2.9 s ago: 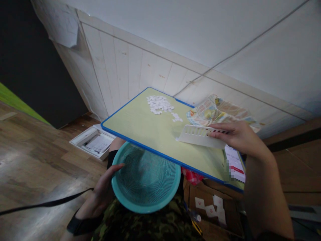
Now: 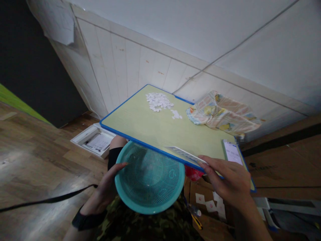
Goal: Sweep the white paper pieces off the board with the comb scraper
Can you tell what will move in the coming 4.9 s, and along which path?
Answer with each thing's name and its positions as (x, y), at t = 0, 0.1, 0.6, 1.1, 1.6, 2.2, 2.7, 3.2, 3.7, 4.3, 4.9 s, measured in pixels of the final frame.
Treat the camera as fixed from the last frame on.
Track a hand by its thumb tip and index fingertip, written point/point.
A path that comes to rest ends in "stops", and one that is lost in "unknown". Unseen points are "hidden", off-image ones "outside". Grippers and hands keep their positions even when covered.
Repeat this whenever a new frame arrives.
white slotted comb scraper: (187, 156) (188, 156) (186, 158) (184, 162) (190, 125) (182, 124) (179, 145) (181, 149) (179, 155) (192, 129) (192, 114)
right hand: (205, 166)/(199, 159) (203, 166)/(197, 158) (205, 170)/(196, 161) (206, 175)/(196, 168) (199, 127)/(197, 120) (190, 124)/(186, 119) (193, 152)/(187, 146) (194, 155)/(190, 149) (196, 165)/(188, 158) (203, 138)/(200, 131) (200, 114)/(198, 109)

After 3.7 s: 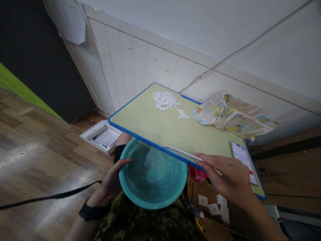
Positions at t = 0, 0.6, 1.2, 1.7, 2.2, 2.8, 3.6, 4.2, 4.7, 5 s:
white slotted comb scraper: (186, 155) (200, 129) (200, 114) (197, 110) (188, 109) (186, 109) (190, 110) (193, 112) (184, 111) (188, 111)
right hand: (204, 166)/(196, 158) (212, 139)/(209, 131) (208, 114)/(206, 108) (205, 112)/(203, 107) (198, 109)/(196, 104) (193, 107)/(191, 101) (198, 107)/(197, 101) (200, 109)/(198, 104) (191, 108)/(190, 102) (195, 107)/(193, 101)

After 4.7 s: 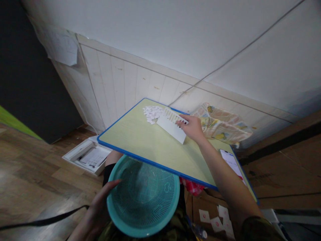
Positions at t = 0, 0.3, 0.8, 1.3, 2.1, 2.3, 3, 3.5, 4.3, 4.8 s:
right hand: (179, 122)/(177, 116) (182, 120)/(181, 115) (176, 119)/(174, 114) (178, 120)/(176, 114) (178, 121)/(175, 116) (178, 121)/(175, 116) (179, 121)/(177, 116) (182, 121)/(181, 116) (181, 122)/(179, 117) (177, 126)/(173, 122)

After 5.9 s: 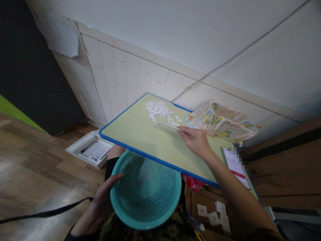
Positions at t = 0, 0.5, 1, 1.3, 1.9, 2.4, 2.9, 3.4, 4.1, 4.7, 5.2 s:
white slotted comb scraper: (171, 129) (169, 133) (176, 146) (184, 157) (190, 165) (186, 160) (183, 160) (179, 152) (179, 165) (172, 153) (171, 163)
left hand: (126, 176)/(130, 169) (126, 176)/(131, 171) (126, 176)/(132, 171) (128, 177)/(131, 175) (128, 177)/(132, 175) (128, 177)/(133, 173) (128, 177)/(133, 174) (127, 176)/(133, 172) (127, 176)/(133, 172) (124, 176)/(129, 175) (125, 176)/(127, 177)
right hand: (181, 132)/(177, 129) (180, 138)/(174, 135) (194, 152)/(187, 149) (200, 163)/(192, 158) (207, 170)/(198, 166) (203, 167)/(194, 163) (200, 167)/(192, 162) (196, 159)/(189, 156) (199, 170)/(192, 167) (187, 159)/(180, 155) (191, 170)/(180, 166)

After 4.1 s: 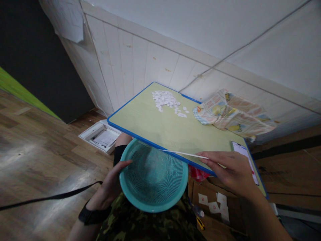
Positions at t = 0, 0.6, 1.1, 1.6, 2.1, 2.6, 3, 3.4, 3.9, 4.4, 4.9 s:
white slotted comb scraper: (187, 155) (180, 143) (178, 153) (195, 134) (194, 125) (196, 116) (190, 107) (193, 110) (197, 112) (187, 111) (181, 112)
teal plastic colander: (153, 173) (151, 171) (152, 171) (150, 174) (149, 175) stops
left hand: (134, 162)/(140, 159) (131, 162)/(136, 161) (132, 162)/(134, 162) (128, 170)/(129, 167) (130, 164)/(133, 161) (131, 165)/(131, 162) (132, 164)/(132, 164) (130, 165)/(133, 162) stops
right hand: (207, 161)/(200, 157) (195, 149)/(188, 145) (199, 161)/(188, 156) (207, 140)/(206, 133) (205, 133)/(202, 125) (205, 119)/(201, 114) (200, 110)/(195, 107) (200, 113)/(197, 109) (204, 114)/(201, 109) (195, 113)/(191, 108) (190, 113)/(185, 109)

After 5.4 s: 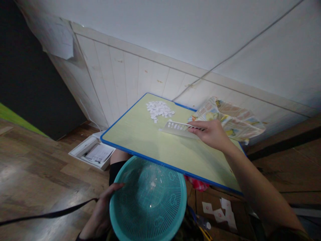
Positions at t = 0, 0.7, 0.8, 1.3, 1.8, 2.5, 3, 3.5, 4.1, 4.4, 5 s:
white slotted comb scraper: (181, 130) (182, 134) (182, 135) (183, 138) (185, 139) (187, 145) (182, 151) (180, 147) (189, 126) (187, 128) (170, 118)
teal plastic colander: (148, 197) (149, 198) (148, 199) (149, 199) (149, 200) (150, 200) (150, 201) (150, 201) (149, 199) (149, 199) (155, 200)
left hand: (127, 185)/(132, 182) (127, 185)/(131, 183) (127, 185)/(131, 184) (127, 186)/(129, 184) (127, 185)/(130, 183) (127, 184)/(132, 182) (126, 186)/(129, 183) (126, 186)/(129, 182) (129, 185)/(129, 184) (127, 186)/(128, 185) (133, 186)/(136, 187)
right hand: (192, 129)/(187, 126) (191, 133)/(187, 128) (192, 134)/(187, 129) (192, 136)/(188, 130) (195, 137)/(191, 131) (198, 143)/(192, 138) (195, 150)/(189, 146) (192, 148)/(185, 142) (196, 126)/(196, 119) (195, 126)/(193, 120) (177, 115)/(175, 111)

